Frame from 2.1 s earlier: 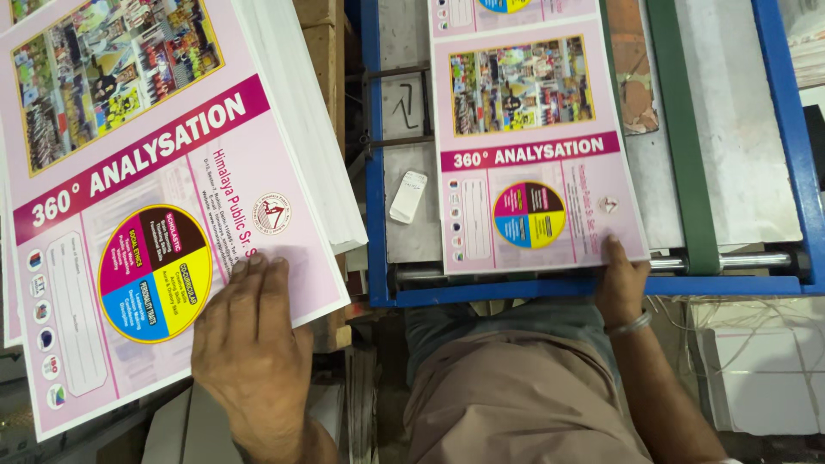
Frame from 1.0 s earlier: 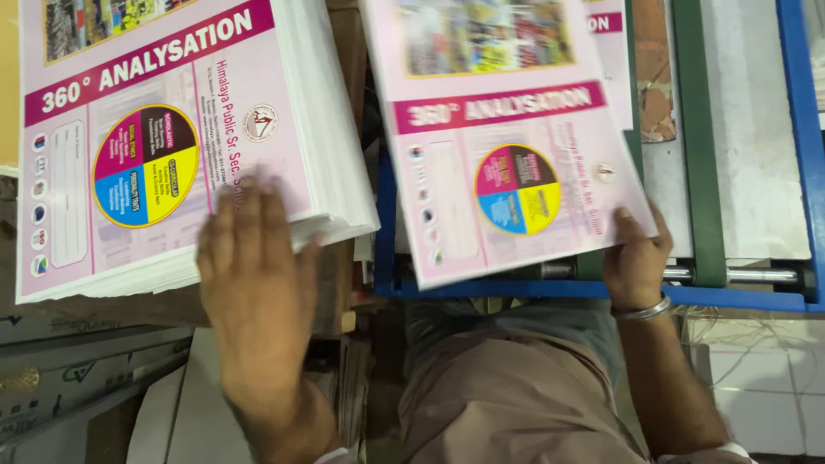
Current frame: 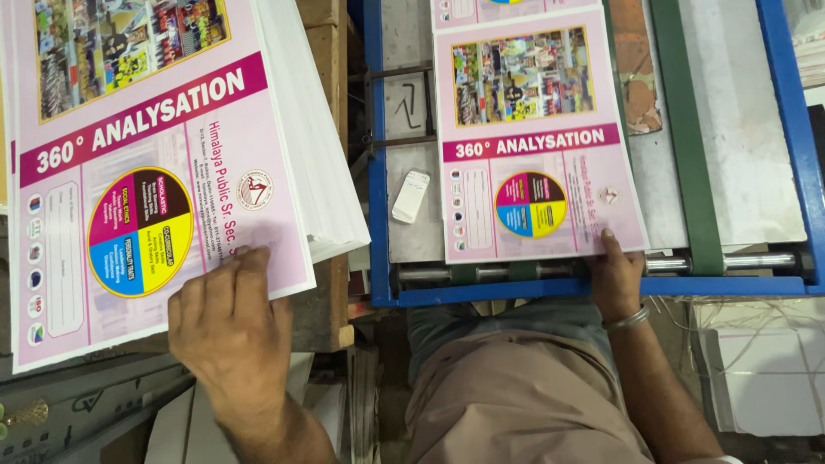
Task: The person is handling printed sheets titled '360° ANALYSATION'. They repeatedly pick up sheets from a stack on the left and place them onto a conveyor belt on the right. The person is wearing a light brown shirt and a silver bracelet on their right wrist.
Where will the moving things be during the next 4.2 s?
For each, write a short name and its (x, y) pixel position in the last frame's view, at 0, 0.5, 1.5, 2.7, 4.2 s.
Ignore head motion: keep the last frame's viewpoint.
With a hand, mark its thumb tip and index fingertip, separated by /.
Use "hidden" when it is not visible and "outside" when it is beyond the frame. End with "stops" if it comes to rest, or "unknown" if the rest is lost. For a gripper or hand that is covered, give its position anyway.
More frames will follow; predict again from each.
pink printed sheet: (531, 137) (527, 87) (527, 87) hidden hidden
pink printed sheet: (144, 126) (240, 146) (542, 197) (527, 77) (527, 77)
pink printed sheet: hidden (50, 165) (153, 132) (300, 158) (524, 130)
pink printed sheet: hidden hidden hidden (70, 157) (145, 137)
left hand: (265, 285)/(259, 252) (365, 303)/(355, 253) (254, 278)/(259, 251) (470, 324)/(463, 270) (265, 299)/(255, 253)
right hand: (607, 235)/(605, 227) (540, 274)/(516, 236) (620, 297)/(627, 280) (505, 257)/(464, 250) (586, 239)/(577, 233)

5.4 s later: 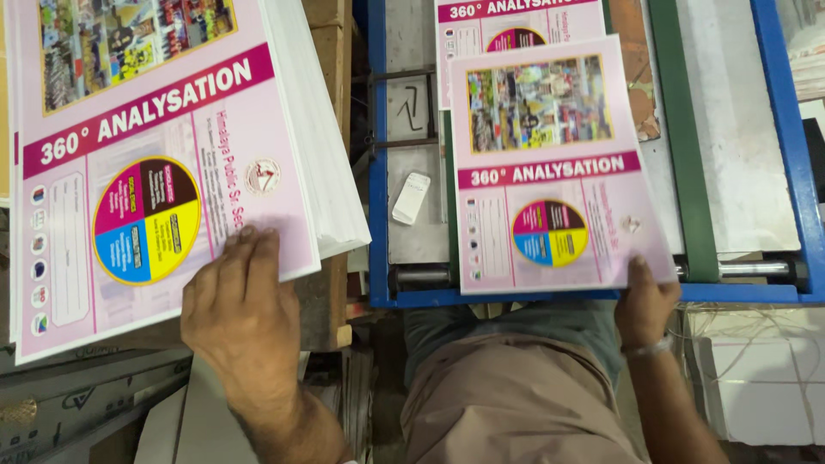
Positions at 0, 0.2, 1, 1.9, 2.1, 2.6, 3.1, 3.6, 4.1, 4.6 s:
pink printed sheet: (552, 168) (541, 193) (500, 28) (500, 28) (500, 28) (500, 28) hidden hidden hidden hidden
pink printed sheet: (149, 119) (157, 131) (147, 141) (536, 146) (530, 179) (517, 157) (508, 83) stops
pink printed sheet: hidden hidden (271, 213) (139, 115) (145, 127) (152, 137) (145, 136) (331, 147) (545, 162) (526, 167)
pink printed sheet: hidden hidden hidden hidden hidden hidden (267, 214) (267, 214) (139, 130) (151, 139)
left hand: (267, 269)/(265, 238) (262, 274)/(266, 250) (229, 288)/(214, 251) (270, 250)/(253, 216) (265, 264)/(259, 243) (255, 278)/(258, 251) (230, 292)/(215, 249) (464, 341)/(443, 293) (257, 275)/(255, 245) (267, 259)/(247, 243)
right hand: (638, 258)/(639, 246) (629, 294)/(630, 282) (566, 246)/(556, 237) (622, 232)/(631, 217) (621, 277)/(629, 262) (603, 247)/(605, 239) (558, 241)/(546, 233) (525, 231)/(513, 209) (632, 254)/(634, 239) (609, 255)/(609, 248)

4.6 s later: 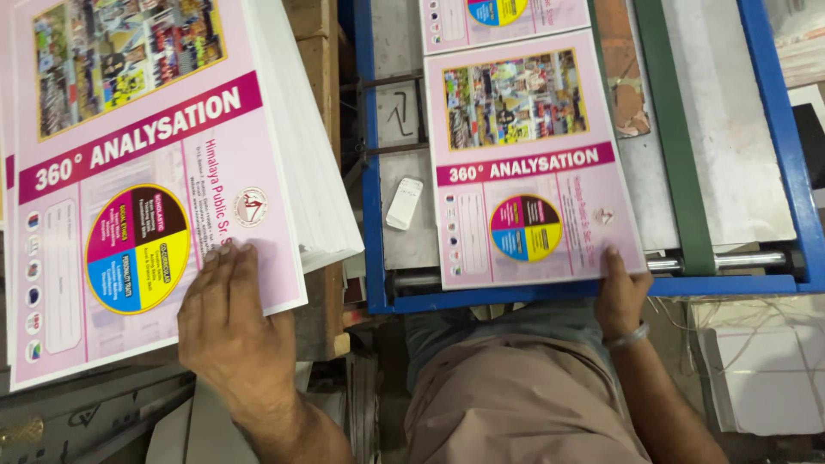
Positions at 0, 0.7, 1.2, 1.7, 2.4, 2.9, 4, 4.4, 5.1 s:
pink printed sheet: (527, 161) (516, 75) (516, 75) (516, 75) (516, 75) hidden hidden hidden hidden
pink printed sheet: (142, 142) (227, 148) (480, 105) (526, 177) (509, 91) (509, 91) (509, 91) (509, 91) hidden
pink printed sheet: hidden (33, 155) (119, 112) (137, 121) (120, 140) (303, 160) (529, 159) (501, 9) (501, 9)
pink printed sheet: hidden hidden hidden hidden (259, 223) (259, 223) (148, 135) (135, 136) (401, 122)
left hand: (267, 263)/(245, 247) (374, 298)/(365, 244) (285, 251)/(253, 215) (257, 266)/(257, 250) (213, 291)/(199, 255) (493, 335)/(472, 284) (266, 260)/(255, 240) (241, 294)/(228, 241) (365, 291)/(327, 250)
right hand: (612, 249)/(612, 242) (515, 275)/(485, 235) (592, 201)/(595, 184) (619, 278)/(624, 262) (558, 244)/(547, 236) (497, 239)/(481, 216) (606, 250)/(611, 237) (547, 246)/(534, 238) (556, 207)/(552, 187)

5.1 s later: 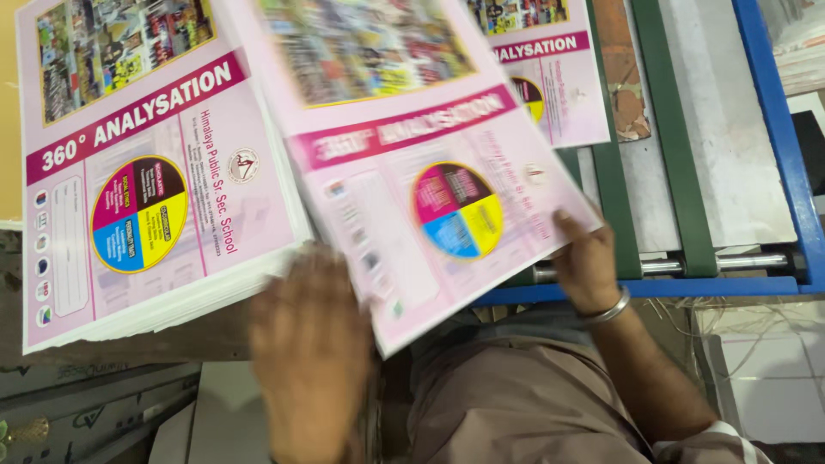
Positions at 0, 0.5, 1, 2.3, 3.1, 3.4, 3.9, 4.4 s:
pink printed sheet: (406, 131) (535, 182) (526, 156) (492, 9) (492, 9) (492, 9) hidden hidden
pink printed sheet: (142, 126) (146, 127) (154, 140) (544, 141) (523, 143) (516, 115) stops
pink printed sheet: hidden hidden hidden (134, 128) (155, 142) (147, 140) (326, 143) (543, 152)
pink printed sheet: hidden hidden hidden hidden hidden (263, 218) (263, 218) (140, 127)
left hand: (372, 298)/(336, 256) (259, 272)/(258, 248) (262, 281)/(261, 255) (264, 262)/(255, 224) (259, 287)/(260, 254) (219, 297)/(209, 256) (458, 335)/(432, 287) (256, 265)/(246, 234)
right hand: (560, 214)/(555, 194) (624, 278)/(629, 261) (609, 246)/(611, 236) (628, 225)/(634, 214) (590, 238)/(582, 235) (551, 254)/(537, 245) (510, 241)/(498, 214) (628, 245)/(629, 232)

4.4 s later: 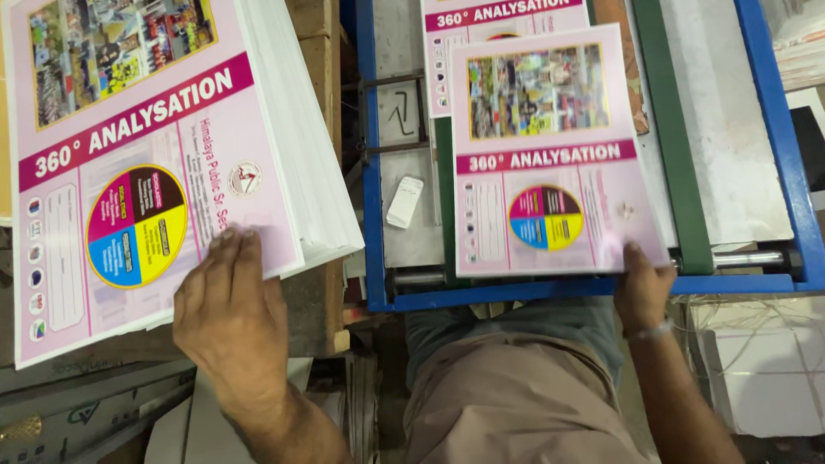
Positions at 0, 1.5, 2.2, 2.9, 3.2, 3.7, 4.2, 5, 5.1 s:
pink printed sheet: (548, 153) (506, 12) (506, 12) (506, 12) hidden hidden hidden hidden hidden
pink printed sheet: (139, 129) (325, 151) (533, 190) (519, 107) (519, 107) (519, 107) (519, 107) (519, 107) hidden
pink printed sheet: hidden (85, 164) (152, 139) (154, 138) (233, 153) (475, 120) (534, 188) (492, 5) (492, 5)
pink printed sheet: hidden hidden hidden hidden (51, 168) (51, 168) (149, 134) (148, 144) (149, 148)
left hand: (257, 268)/(247, 237) (477, 346)/(452, 292) (255, 278)/(262, 252) (247, 295)/(236, 252) (393, 297)/(386, 248) (311, 273)/(278, 237) (267, 277)/(268, 247) (226, 296)/(212, 253) (242, 298)/(215, 254)
right hand: (630, 246)/(632, 234) (509, 245)/(499, 217) (616, 288)/(620, 273) (562, 254)/(550, 246) (518, 278)/(489, 247) (590, 207)/(590, 194) (619, 290)/(623, 274) (551, 255)/(539, 247) (535, 252)/(520, 241)

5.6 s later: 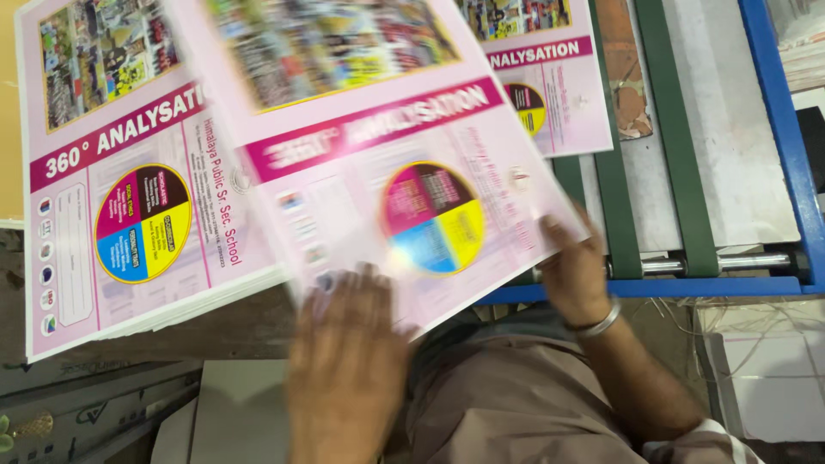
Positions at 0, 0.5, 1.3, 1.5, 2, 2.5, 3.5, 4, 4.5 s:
pink printed sheet: (376, 135) (540, 177) (526, 130) (495, 21) (495, 21) (495, 21) (495, 21) hidden hidden
pink printed sheet: (132, 144) (148, 141) (164, 149) (163, 150) (350, 131) (543, 172) (527, 119) stops
pink printed sheet: hidden hidden hidden (277, 216) (277, 216) (152, 140) (153, 148) (362, 150) (557, 181)
pink printed sheet: hidden hidden hidden hidden hidden hidden (271, 229) (271, 229) (169, 138)
left hand: (412, 327)/(384, 283) (269, 272)/(262, 245) (277, 298)/(268, 256) (247, 289)/(226, 247) (454, 329)/(421, 278) (265, 275)/(269, 249) (226, 298)/(215, 263) (447, 358)/(427, 320) (271, 274)/(274, 244)
right hand: (547, 221)/(543, 196) (634, 271)/(639, 253) (598, 232)/(588, 230) (568, 254)/(553, 245) (530, 232)/(519, 210) (629, 267)/(632, 257) (560, 253)/(546, 243) (540, 227)/(533, 201) (641, 276)/(647, 261)

